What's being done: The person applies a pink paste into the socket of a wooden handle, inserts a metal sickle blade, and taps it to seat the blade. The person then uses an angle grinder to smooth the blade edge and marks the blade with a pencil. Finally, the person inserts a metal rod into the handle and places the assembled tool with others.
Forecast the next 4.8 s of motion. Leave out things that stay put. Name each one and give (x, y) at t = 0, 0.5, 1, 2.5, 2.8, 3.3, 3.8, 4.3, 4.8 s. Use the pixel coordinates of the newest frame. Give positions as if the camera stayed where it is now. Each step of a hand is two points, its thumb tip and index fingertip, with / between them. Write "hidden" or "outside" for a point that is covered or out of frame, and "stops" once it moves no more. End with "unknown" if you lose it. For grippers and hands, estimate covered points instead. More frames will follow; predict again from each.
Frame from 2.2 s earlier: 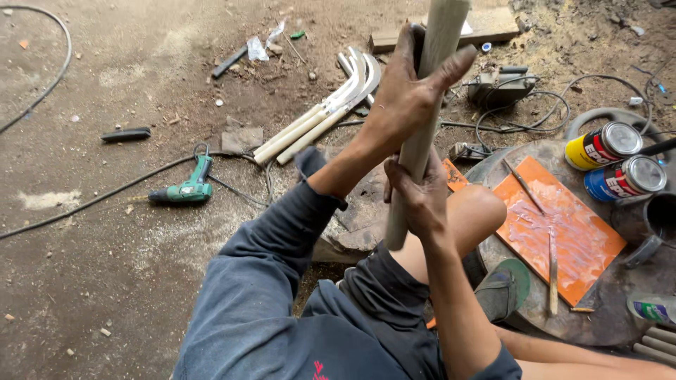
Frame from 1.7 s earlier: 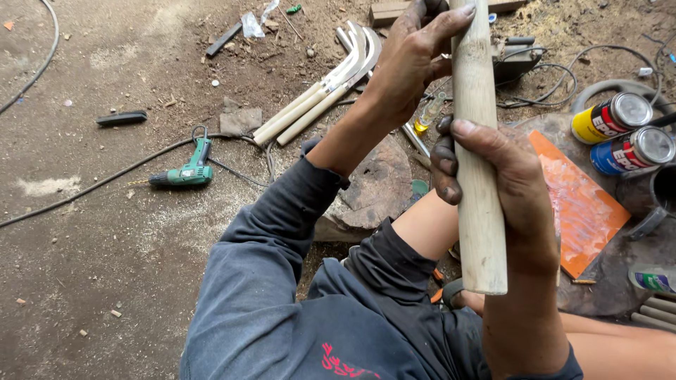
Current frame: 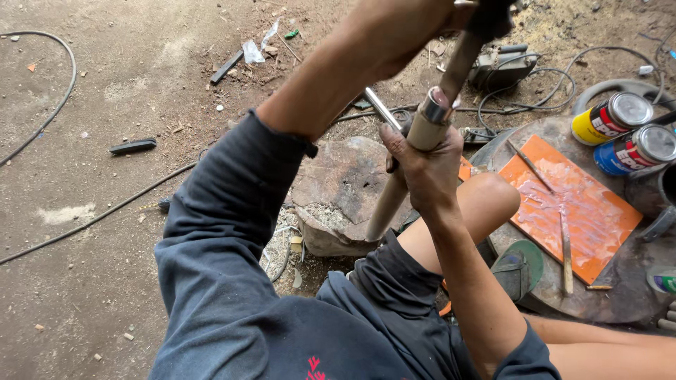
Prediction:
sickle with wooden handle and pink paste at the collar: (436, 108) (440, 97) (399, 120) (420, 121) (467, 78) outside outside outside outside
right hand: (386, 130)/(400, 136) (392, 111)/(407, 116) (374, 116)/(389, 108) (380, 142)/(392, 137) (423, 124)/(425, 121) (563, 127)/(607, 84) (673, 172)/(657, 153) outside (637, 159)/(628, 151)

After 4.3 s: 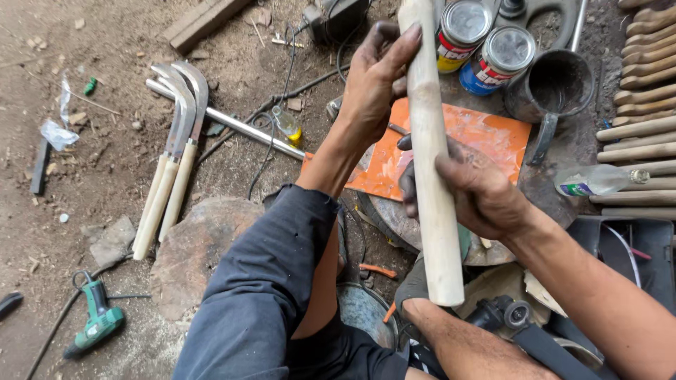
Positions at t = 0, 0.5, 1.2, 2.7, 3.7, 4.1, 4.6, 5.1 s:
sickle with wooden handle and pink paste at the collar: (418, 26) (414, 39) (417, 32) (392, 94) (404, 99) (403, 101) (407, 103) (386, 94)
left hand: (410, 30)/(417, 29) (420, 48)/(416, 30) (444, 59)/(433, 36) (420, 101)/(411, 76) (424, 107)/(412, 78) (426, 106)/(413, 82) (427, 111)/(413, 84) (415, 113)/(403, 92)
right hand: (438, 159)/(406, 145) (396, 174)/(403, 144) (540, 91)/(540, 85) (401, 169)/(410, 93) (402, 163)/(404, 86) (403, 165)/(406, 89) (405, 164)/(410, 89) (412, 170)/(448, 77)

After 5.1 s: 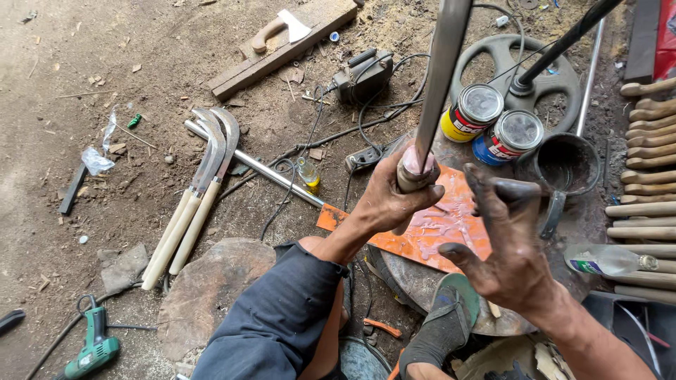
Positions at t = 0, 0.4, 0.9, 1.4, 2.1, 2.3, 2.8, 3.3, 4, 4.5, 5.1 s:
sickle with wooden handle and pink paste at the collar: (417, 169) (412, 173) (417, 180) (425, 186) (423, 182) (420, 182) (421, 188) stops
left hand: (444, 189)/(433, 169) (438, 189)/(433, 169) (444, 195)/(446, 171) (448, 200)/(449, 175) (446, 194)/(442, 169) (448, 198)/(443, 176) (448, 206)/(445, 189) (452, 212)/(447, 195) (448, 206)/(448, 174) (450, 208)/(443, 194) (451, 209)/(447, 189)
right hand: (443, 248)/(483, 168) (413, 259)/(441, 169) (426, 241)/(452, 170) (436, 230)/(458, 169) (440, 236)/(475, 165) (435, 236)/(459, 171) (437, 235)/(450, 180) (444, 237)/(460, 177) (432, 250)/(452, 184) (438, 244)/(457, 176) (433, 242)/(456, 181)

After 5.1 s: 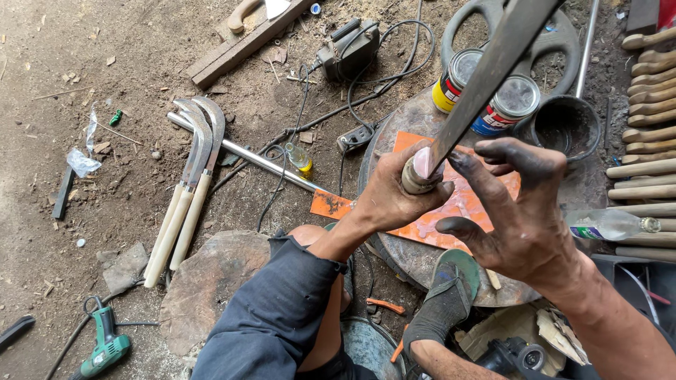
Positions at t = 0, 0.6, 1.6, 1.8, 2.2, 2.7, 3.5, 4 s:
sickle with wooden handle and pink paste at the collar: (423, 170) (418, 155) (401, 160) (405, 160) (406, 165) (417, 174) (424, 188) (420, 186)
left hand: (450, 189)/(446, 168) (446, 177)/(438, 157) (431, 186)/(423, 174) (434, 190)/(425, 175) (431, 195)/(423, 182) (440, 208)/(432, 195) (444, 226)/(440, 210) (439, 222)/(442, 205)
right hand: (432, 227)/(453, 161) (429, 216)/(450, 150) (553, 133)/(562, 125) (554, 150)/(560, 142) (536, 139)/(550, 136) (488, 211)/(471, 158) (500, 208)/(453, 170) (510, 211)/(463, 173)

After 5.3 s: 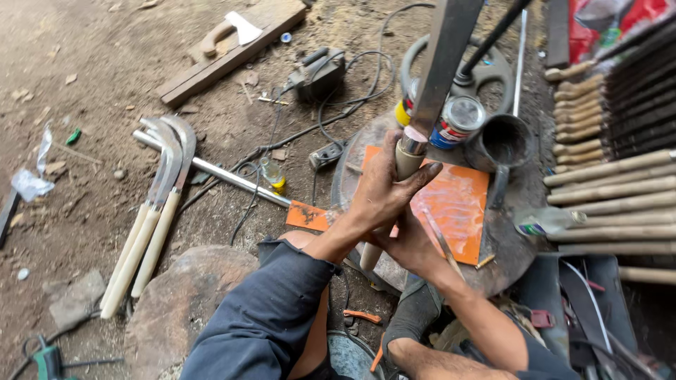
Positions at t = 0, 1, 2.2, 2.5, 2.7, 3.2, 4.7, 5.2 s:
sickle with wooden handle and pink paste at the collar: (412, 146) hidden (658, 217) (657, 219) (656, 219) (655, 218) (647, 229) (658, 228)
left hand: (435, 169)/(414, 138) outside (662, 233)/(673, 211) (664, 235)/(672, 214) (661, 234)/(669, 212) (660, 234)/(667, 208) (644, 243)/(656, 217) (674, 238)/outside
right hand: (370, 236)/(386, 194) (567, 305)/(576, 314) (547, 302)/(569, 308) (543, 300)/(566, 306) (542, 301)/(565, 307) (537, 300)/(558, 306) (544, 305)/(570, 310) (548, 308)/(576, 312)

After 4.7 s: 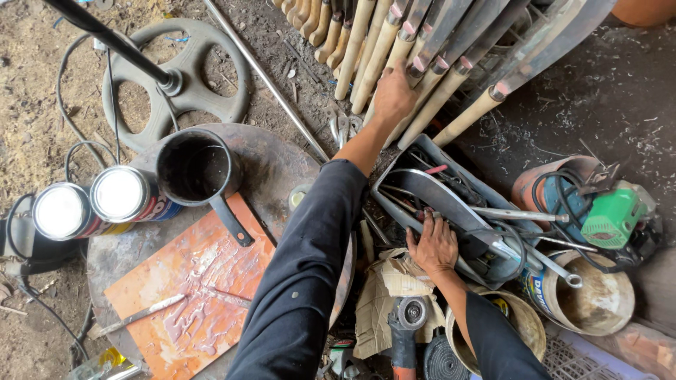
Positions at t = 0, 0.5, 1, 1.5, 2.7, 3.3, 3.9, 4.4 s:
left hand: (421, 92)/(404, 60) (419, 80)/(394, 52) outside/(276, 356) outside outside outside outside outside
right hand: (409, 228)/(429, 210) (414, 227)/(434, 207) (405, 222)/(428, 202) (388, 240)/(421, 209) outside (220, 309)/(220, 288) (200, 314)/(194, 292) outside

